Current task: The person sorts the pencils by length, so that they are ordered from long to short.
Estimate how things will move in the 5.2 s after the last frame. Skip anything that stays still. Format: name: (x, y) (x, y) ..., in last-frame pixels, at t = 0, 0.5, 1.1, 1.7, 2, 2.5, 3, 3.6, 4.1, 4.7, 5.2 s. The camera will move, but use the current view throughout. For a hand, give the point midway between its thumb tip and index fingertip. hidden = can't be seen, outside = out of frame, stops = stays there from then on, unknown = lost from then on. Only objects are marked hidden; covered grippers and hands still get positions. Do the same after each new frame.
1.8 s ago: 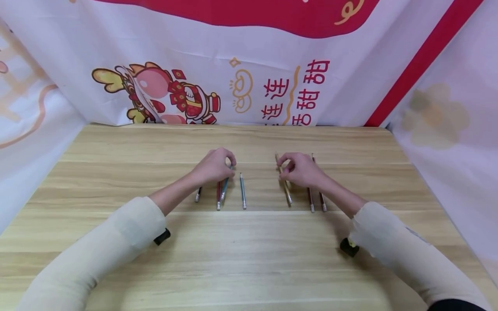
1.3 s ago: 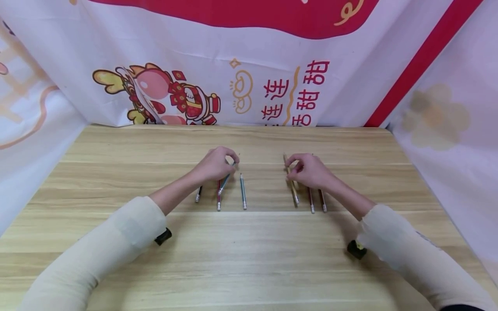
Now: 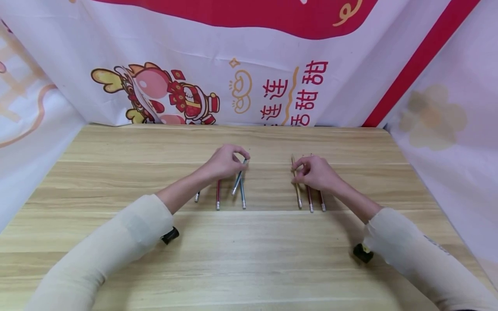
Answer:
longer teal pencil: (240, 175) (247, 177) (253, 179) (259, 180) (261, 181) (265, 182) (270, 183) (275, 186) (282, 188) (284, 189) (287, 189)
left hand: (244, 164) (250, 165) (256, 167) (262, 168) (264, 169) (267, 169) (272, 170) (276, 174) (282, 178) stops

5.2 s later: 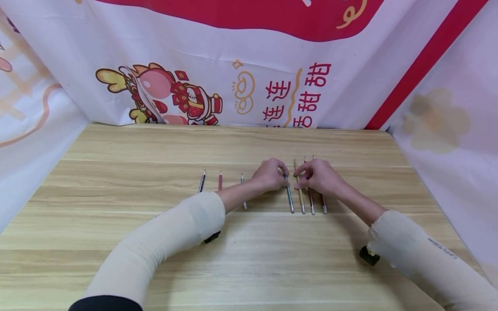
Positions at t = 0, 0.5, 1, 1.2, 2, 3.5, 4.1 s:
left hand: (285, 181) (285, 182) (285, 181) (286, 182) (281, 177) (237, 167) (220, 165)
right hand: (291, 180) (291, 181) (291, 181) (291, 180) (291, 175) (263, 175) (247, 177)

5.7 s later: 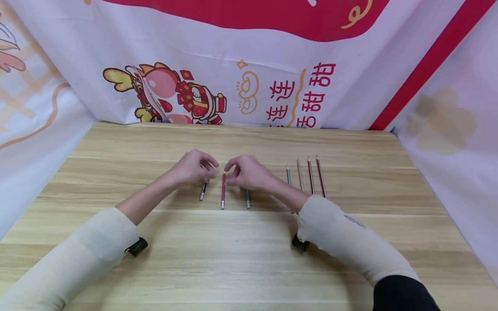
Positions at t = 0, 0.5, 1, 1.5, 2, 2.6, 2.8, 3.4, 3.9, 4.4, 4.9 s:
short red pencil: (223, 190) (223, 192) (226, 192) (229, 192) (232, 194) (237, 188) (241, 188) (254, 185) (260, 186) (268, 185) (275, 187)
left hand: (214, 172) (212, 176) (213, 177) (212, 177) (213, 177) (218, 177) (220, 177) (228, 179) (236, 179) (241, 180) (248, 182)
right hand: (222, 179) (217, 184) (218, 185) (219, 184) (221, 184) (227, 180) (230, 179) (242, 176) (249, 176) (257, 175) (264, 176)

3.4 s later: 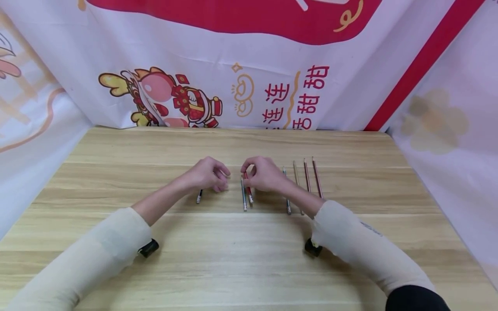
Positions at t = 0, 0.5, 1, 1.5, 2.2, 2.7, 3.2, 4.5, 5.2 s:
short red pencil: (248, 187) (254, 188) (262, 186) (269, 188) (274, 190) (276, 192) stops
short light blue pencil: (244, 194) (244, 194) (244, 194) (244, 194) (239, 193) (237, 192) (239, 192) (251, 195) (257, 196)
left hand: (225, 181) (233, 182) (237, 182) (244, 184) (242, 184) (243, 185) (243, 182) (253, 184) (257, 184)
right hand: (238, 179) (245, 178) (253, 177) (260, 178) (266, 181) (268, 183) (267, 185) stops

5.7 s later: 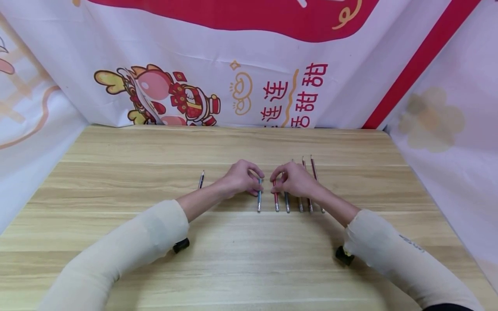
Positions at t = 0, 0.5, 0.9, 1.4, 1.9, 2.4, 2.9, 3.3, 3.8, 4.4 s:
short light blue pencil: (259, 194) (262, 195) (270, 194) (269, 194) (266, 195) stops
left hand: (259, 183) (261, 183) (263, 185) (266, 184) (264, 184) (262, 182) (262, 182) (252, 180) (229, 176) (206, 174)
right hand: (267, 186) (267, 185) (267, 185) (267, 185) (267, 185) (267, 185) (267, 184) (267, 180) (260, 181) (256, 188)

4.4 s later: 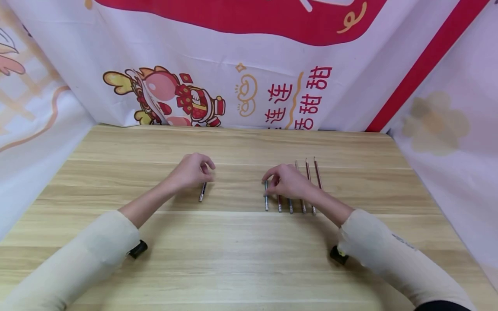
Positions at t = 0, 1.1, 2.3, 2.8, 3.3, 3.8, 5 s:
short black pencil: (203, 190) (207, 186) (223, 181) (230, 183) (238, 186) (246, 190) (256, 193)
left hand: (211, 174) (208, 181) (219, 178) (225, 179) (235, 182) (244, 185) (254, 188)

